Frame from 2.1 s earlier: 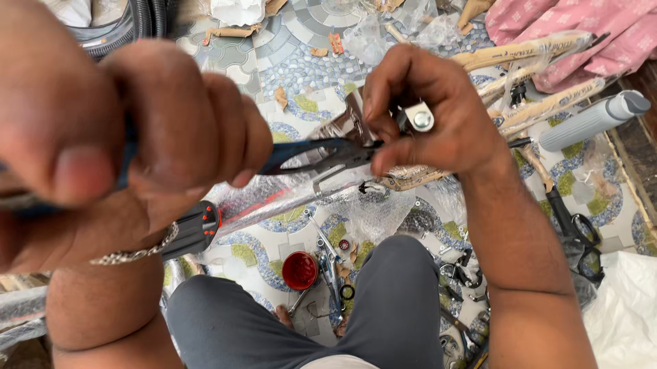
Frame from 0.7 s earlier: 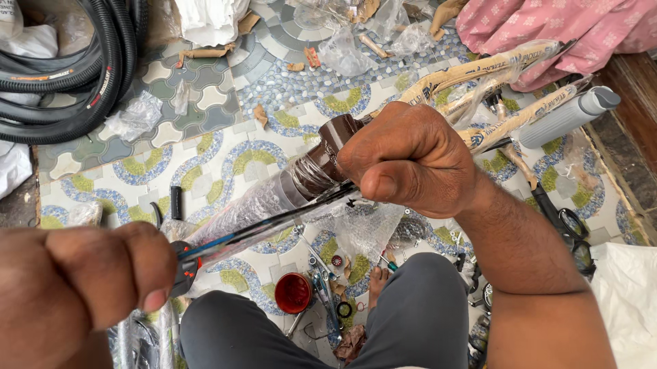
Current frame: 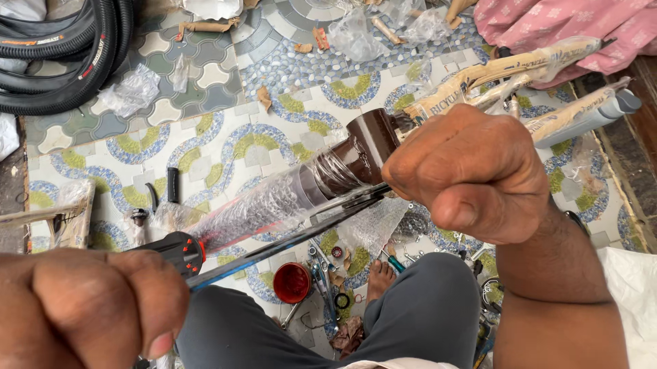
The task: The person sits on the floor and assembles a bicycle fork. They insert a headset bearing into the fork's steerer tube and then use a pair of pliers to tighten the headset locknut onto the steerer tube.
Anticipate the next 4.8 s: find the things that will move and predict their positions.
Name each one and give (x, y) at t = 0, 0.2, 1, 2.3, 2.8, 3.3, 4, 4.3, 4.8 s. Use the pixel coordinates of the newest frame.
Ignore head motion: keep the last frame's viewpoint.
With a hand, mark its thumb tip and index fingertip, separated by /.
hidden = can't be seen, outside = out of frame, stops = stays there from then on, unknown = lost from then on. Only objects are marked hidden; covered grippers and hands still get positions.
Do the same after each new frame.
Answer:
blue and black flat wrench: (246, 261) (253, 254) (267, 262) (274, 251) (272, 255) (247, 269) (243, 297) (254, 278) (252, 234)
bubble-wrapped bicycle frame: (267, 208) (270, 205) (265, 199) (277, 190) (284, 197) (269, 207) (261, 193) stops
left hand: outside (92, 364)/(37, 357) (117, 309)/(110, 315) (187, 244)/(179, 266) (193, 249)/(186, 266) (68, 338)/(116, 333) outside/(105, 318) (198, 306)/(184, 277) (250, 251)/(199, 264)
right hand: (453, 219)/(470, 219) (440, 205)/(456, 216) (480, 202)/(492, 213) (454, 175)/(476, 190) (448, 186)/(478, 201) (459, 219)/(483, 218) (503, 254)/(474, 192) (390, 231)/(392, 213) (425, 150)/(428, 131)

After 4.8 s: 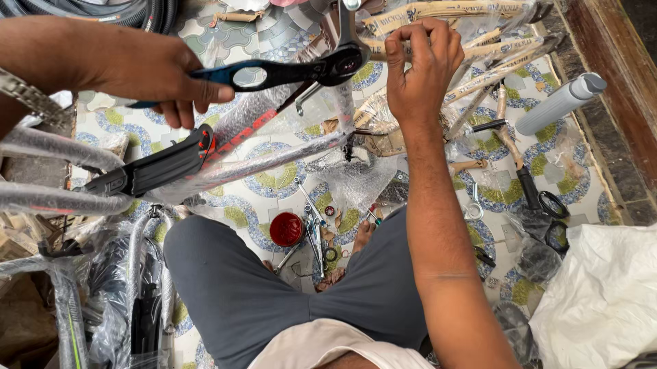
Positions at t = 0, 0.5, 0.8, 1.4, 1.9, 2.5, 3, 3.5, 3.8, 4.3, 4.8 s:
blue and black flat wrench: (234, 78) (239, 94) (233, 94) (234, 79) (247, 74) (257, 60) stops
bubble-wrapped bicycle frame: (257, 113) (257, 113) (257, 113) (257, 113) (257, 113) (258, 120) (275, 112) (273, 95) (278, 92) (278, 74) (276, 66)
bicycle crank arm: (349, 26) (349, 26) (349, 26) (349, 26) (349, 26) (349, 26) (375, 36) hidden hidden hidden hidden
left hand: (230, 94)/(188, 110) (219, 107)/(176, 113) (211, 105)/(184, 111) (226, 96)/(210, 79) (234, 105)/(214, 78) (317, 121)/(296, 83) (350, 98)/(327, 39) (351, 96)/(327, 38) (351, 98)/(346, 40) (333, 78)/(345, 39) (345, 83)/(343, 30)
right hand: (389, 40)/(398, 38) (425, 29)/(419, 52) (422, 27)/(418, 56) (419, 39)/(415, 58) (412, 40)/(421, 59) (419, 43)/(435, 28) outside/(367, 8) outside/(399, 27) outside/(401, 33) outside/(400, 35) outside/(397, 23)

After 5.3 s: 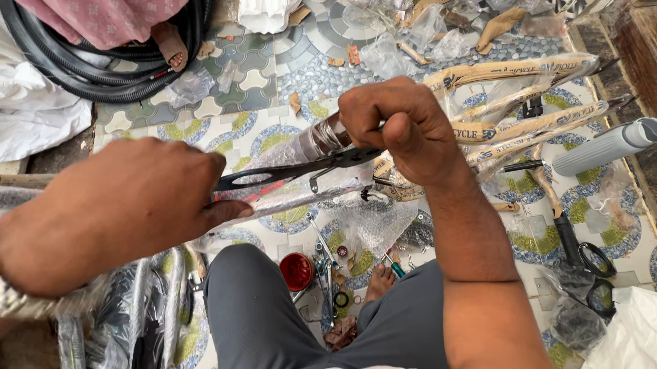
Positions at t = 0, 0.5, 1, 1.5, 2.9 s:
blue and black flat wrench: (234, 181) (237, 185) (256, 194) (271, 224) (236, 190)
bubble-wrapped bicycle frame: (282, 159) (265, 133) (264, 122) (261, 130) (260, 191)
left hand: (230, 214)/(170, 205) (229, 235)/(199, 220) (221, 220)/(210, 207) (227, 238)/(228, 220) (226, 226)/(204, 225)
right hand: (402, 132)/(381, 145) (394, 115)/(395, 148) (403, 112)/(413, 154) (398, 127)/(414, 166) (350, 135)/(365, 154)

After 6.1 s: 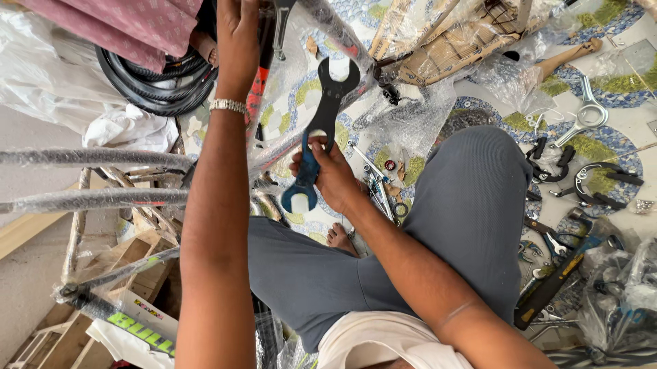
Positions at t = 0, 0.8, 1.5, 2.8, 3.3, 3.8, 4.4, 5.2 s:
blue and black flat wrench: (319, 136) (277, 130) outside outside outside (488, 195) (532, 257) hidden
bubble-wrapped bicycle frame: (257, 92) (231, 105) (242, 108) (242, 107) (240, 118) (235, 116) (229, 134) (216, 159)
left hand: (249, 3)/outside (293, 35)/outside (286, 24)/outside (278, 21)/(242, 11) (276, 26)/(244, 23) (269, 29)/(237, 25) (288, 68)/(214, 28) (264, 103)/(247, 79)
right hand: (319, 142)/(312, 141) (314, 155)/(284, 130) outside outside outside/(234, 7) outside (514, 272)/(528, 276) (503, 297)/(511, 297)

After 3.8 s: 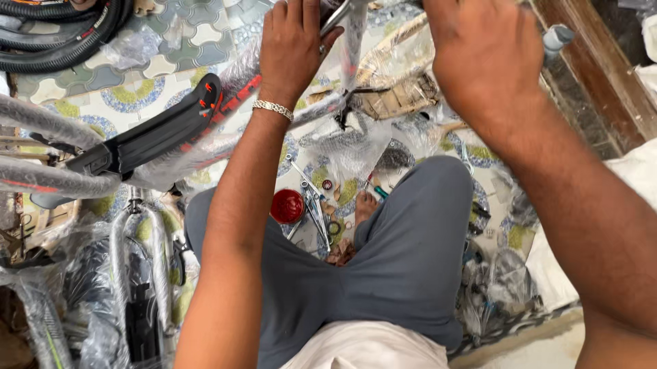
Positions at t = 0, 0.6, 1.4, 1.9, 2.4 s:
blue and black flat wrench: (450, 199) (421, 255) hidden hidden hidden
bubble-wrapped bicycle frame: (242, 80) (253, 97) (238, 118) hidden hidden
left hand: (335, 21)/(310, 2) (340, 60)/outside (310, 81)/(305, 53) unknown
right hand: (462, 23)/outside (410, 266)/(416, 270) (397, 287)/(400, 288) (486, 227)/(486, 227) (322, 215)/(316, 207)

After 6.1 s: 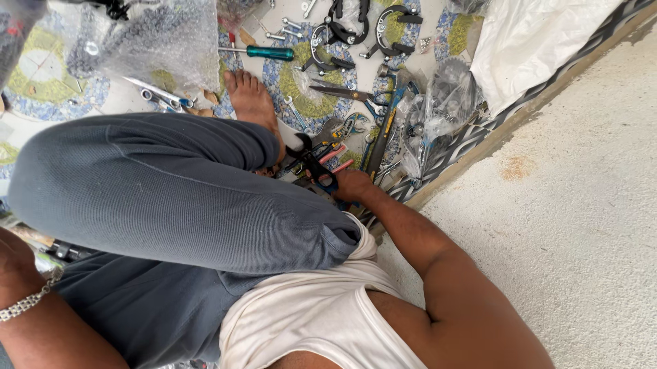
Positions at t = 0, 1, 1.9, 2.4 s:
blue and black flat wrench: (322, 176) (310, 145) stops
left hand: outside/(7, 206) outside outside outside
right hand: (335, 196)/(343, 184) (22, 7)/outside outside outside

